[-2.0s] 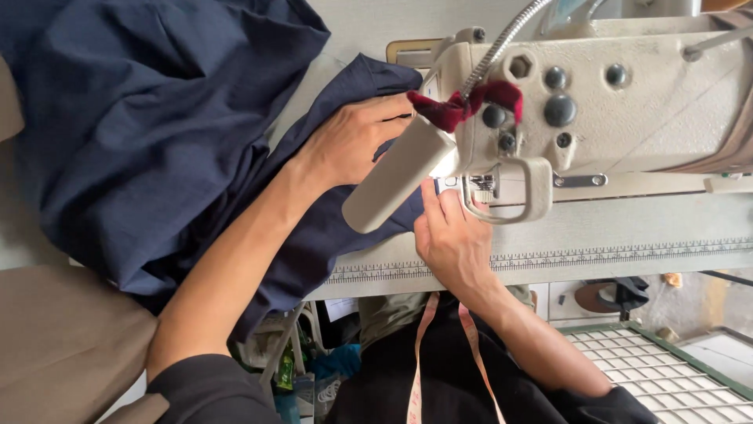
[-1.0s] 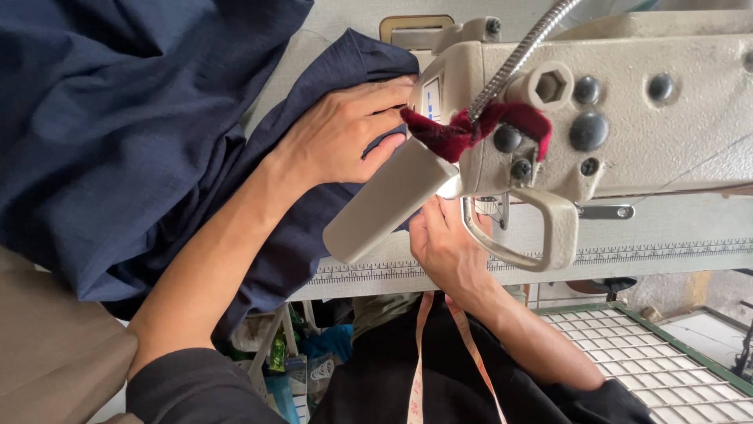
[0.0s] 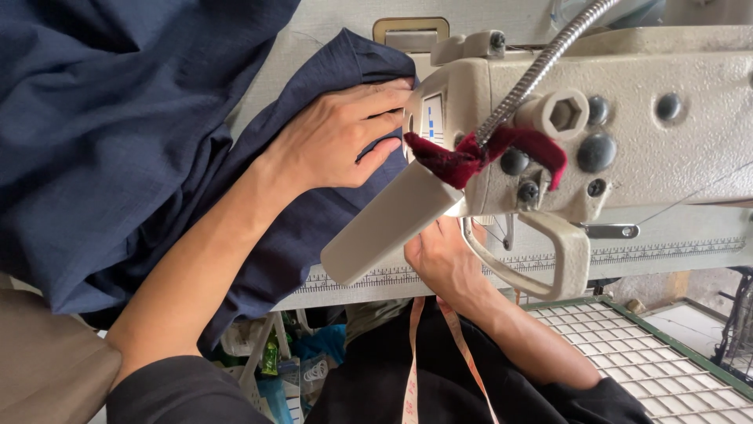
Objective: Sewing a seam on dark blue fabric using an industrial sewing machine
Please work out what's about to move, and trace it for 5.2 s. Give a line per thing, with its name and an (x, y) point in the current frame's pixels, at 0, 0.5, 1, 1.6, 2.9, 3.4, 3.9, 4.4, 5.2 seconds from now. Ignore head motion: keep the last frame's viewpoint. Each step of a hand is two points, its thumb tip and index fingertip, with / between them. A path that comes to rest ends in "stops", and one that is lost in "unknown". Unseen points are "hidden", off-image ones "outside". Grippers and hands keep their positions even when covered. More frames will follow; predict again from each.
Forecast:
dark blue fabric garment: (182, 153) (178, 159) (161, 173) (154, 166) (253, 128) (147, 165) (137, 171) (176, 220) (177, 164)
left hand: (395, 139)/(405, 122) (395, 140)/(406, 123) (394, 147)/(383, 129) (401, 136)/(378, 141) (373, 275)/(365, 284) (298, 263)/(284, 232) (312, 258)/(301, 248) (460, 365)/(443, 369) (261, 218)/(223, 170)
right hand: (423, 225)/(423, 233) (422, 223)/(425, 230) (428, 226)/(422, 191) (423, 219)/(417, 184) (437, 193)/(417, 186) (422, 182)/(422, 171) (422, 178)/(428, 167) (453, 323)/(433, 302) (418, 328)/(455, 324)

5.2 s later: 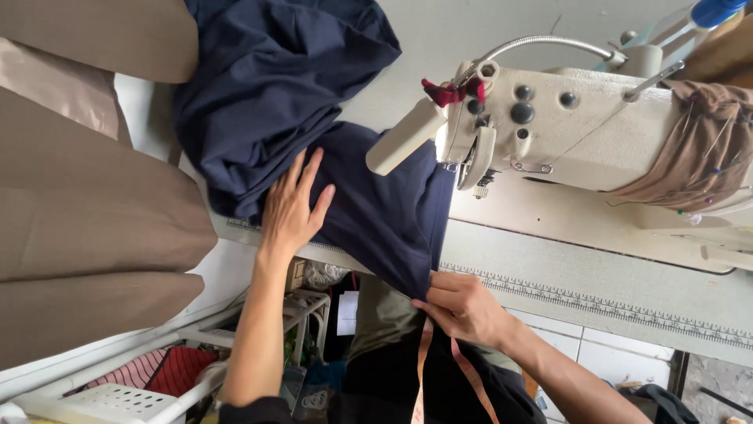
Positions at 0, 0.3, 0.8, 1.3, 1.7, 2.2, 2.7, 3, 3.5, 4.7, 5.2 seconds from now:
dark blue fabric garment: (300, 130) (293, 146) (293, 149) (295, 149) (299, 153) (296, 151) (294, 154) (292, 153) (291, 145) (295, 132) (297, 131)
left hand: (330, 187)/(320, 150) (440, 269)/(453, 263) (414, 213)/(393, 207) (425, 208)/(451, 181) (413, 252)/(443, 231) (406, 227)/(436, 204) (407, 222)/(434, 206) (406, 212)/(428, 188) (406, 186)/(418, 153) (380, 230)/(386, 217) (388, 259)/(380, 253)
right hand: (415, 302)/(447, 311) (418, 307)/(423, 306) (408, 300)/(434, 309) (405, 300)/(432, 311) (413, 296)/(438, 310) (408, 297)/(435, 312) (410, 300)/(418, 302) (411, 283)/(421, 288) (408, 255)/(425, 263) (416, 243)/(415, 241) (422, 246)/(414, 245)

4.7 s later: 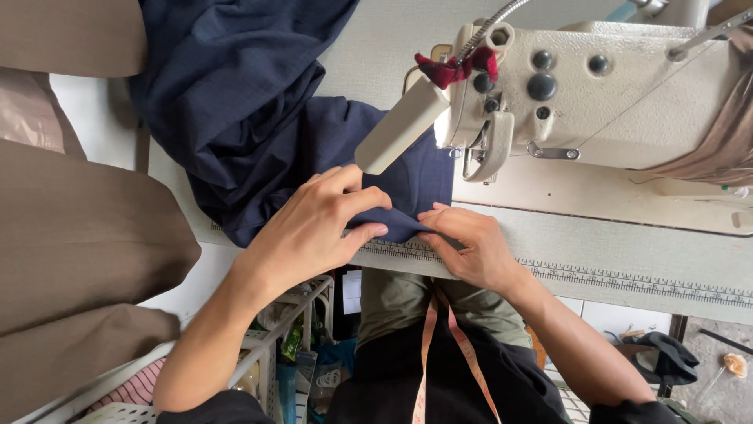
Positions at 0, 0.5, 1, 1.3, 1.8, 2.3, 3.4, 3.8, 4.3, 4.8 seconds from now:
dark blue fabric garment: (271, 124) (273, 121) (275, 141) (275, 141) (271, 146) (268, 151) (270, 160) (274, 155) (275, 146) (278, 133)
left hand: (379, 228)/(385, 214) (391, 260)/(381, 253) (434, 325)/(430, 323) (420, 241)/(412, 222) (427, 216)/(430, 198) (418, 210)/(444, 179) (410, 216)/(437, 191) (404, 198)/(419, 174) (411, 157)/(419, 123) (416, 125)/(424, 100)
right hand: (420, 234)/(419, 232) (427, 236)/(418, 236) (439, 318)/(445, 307) (421, 300)/(428, 294) (419, 305)/(426, 301) (418, 300)/(427, 294) (416, 295)/(423, 289) (411, 280)/(417, 278) (415, 243)/(421, 241) (419, 209)/(420, 206)

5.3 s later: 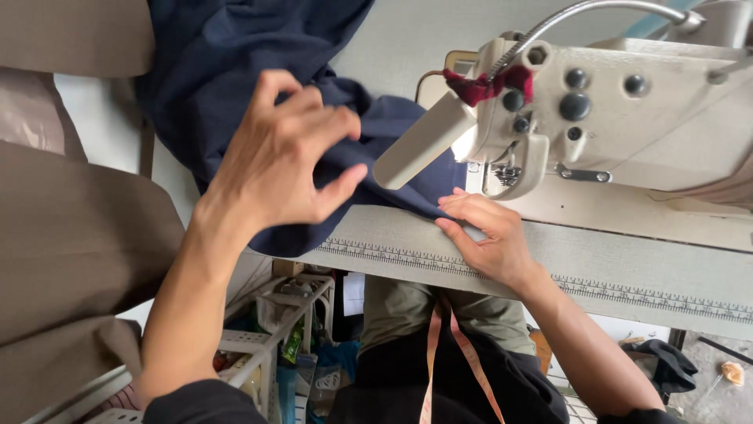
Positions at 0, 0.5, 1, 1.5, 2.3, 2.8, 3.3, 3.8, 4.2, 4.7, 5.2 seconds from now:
dark blue fabric garment: (259, 77) (281, 120) (291, 138) (289, 144) (285, 155) (284, 158) (279, 161) (280, 151) (281, 144) (257, 113) (261, 102)
left hand: (365, 170)/(353, 137) (387, 253)/(386, 237) (445, 337)/(430, 338) (445, 260)/(425, 229) (437, 255)/(452, 231) (432, 254)/(448, 232) (423, 249)/(435, 228) (422, 214)/(435, 193) (426, 181)/(438, 164) (367, 142)/(387, 121) (382, 213)/(376, 217)
right hand: (439, 221)/(440, 217) (440, 225)/(437, 219) (451, 337)/(447, 323) (445, 312)/(445, 303) (440, 312)/(440, 306) (439, 308)/(436, 303) (436, 306)/(433, 301) (432, 267)/(429, 259) (436, 238)/(433, 233) (444, 239)/(443, 233) (446, 236)/(436, 230)

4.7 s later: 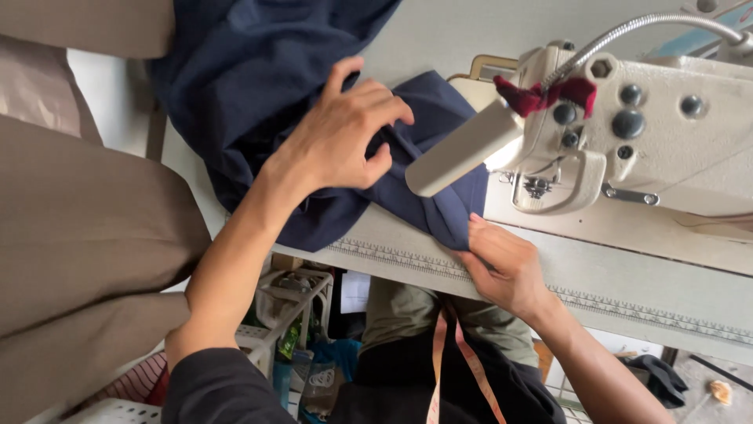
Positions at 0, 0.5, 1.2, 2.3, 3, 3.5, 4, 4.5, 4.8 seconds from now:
dark blue fabric garment: (277, 106) (282, 88) (310, 144) (298, 167) (316, 185) (310, 183) (310, 177) (308, 168) (312, 175)
left hand: (386, 143)/(408, 123) (402, 218)/(395, 221) (467, 373)/(447, 361) (453, 217)/(458, 177) (448, 204)/(476, 179) (444, 191)/(461, 160) (443, 171)/(436, 167) (454, 211)/(420, 206) (463, 338)/(421, 333)
right hand: (458, 246)/(457, 240) (459, 243)/(450, 237) (471, 353)/(463, 336) (442, 323)/(446, 322) (433, 308)/(435, 302) (438, 298)/(443, 302) (443, 278)/(443, 273) (444, 266)/(440, 258) (460, 268)/(439, 260)

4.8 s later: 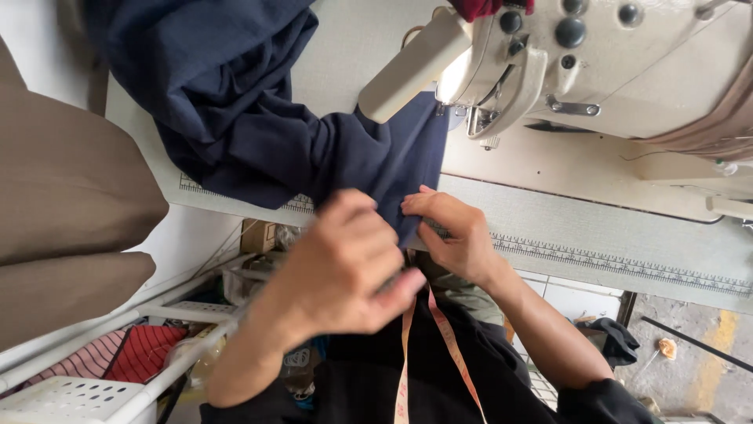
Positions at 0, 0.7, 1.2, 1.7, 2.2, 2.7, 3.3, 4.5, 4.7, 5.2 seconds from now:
dark blue fabric garment: (265, 112) (230, 109) (221, 65) (195, 58) (185, 58) (213, 75) (228, 80) (242, 121) (233, 124) (228, 123)
black thread snips: (555, 127) (533, 162) (401, 232) (365, 214) (371, 178) (381, 169) (380, 171) (401, 174) (396, 170) (389, 168)
left hand: (424, 271)/(384, 272) (317, 205)/(303, 193) (336, 126)/(329, 130) (326, 158)/(326, 157) (343, 148)/(345, 149) (344, 128)/(343, 134) (365, 129)/(366, 133) (408, 129)/(405, 118) (407, 131)/(403, 122) (410, 131)/(403, 129)
right hand: (425, 220)/(404, 212) (556, 161)/(552, 156) (430, 198)/(391, 207) (384, 171)/(359, 201) (398, 151)/(371, 174) (409, 148)/(380, 166) (404, 153)/(376, 175) (417, 169)/(441, 159) stops

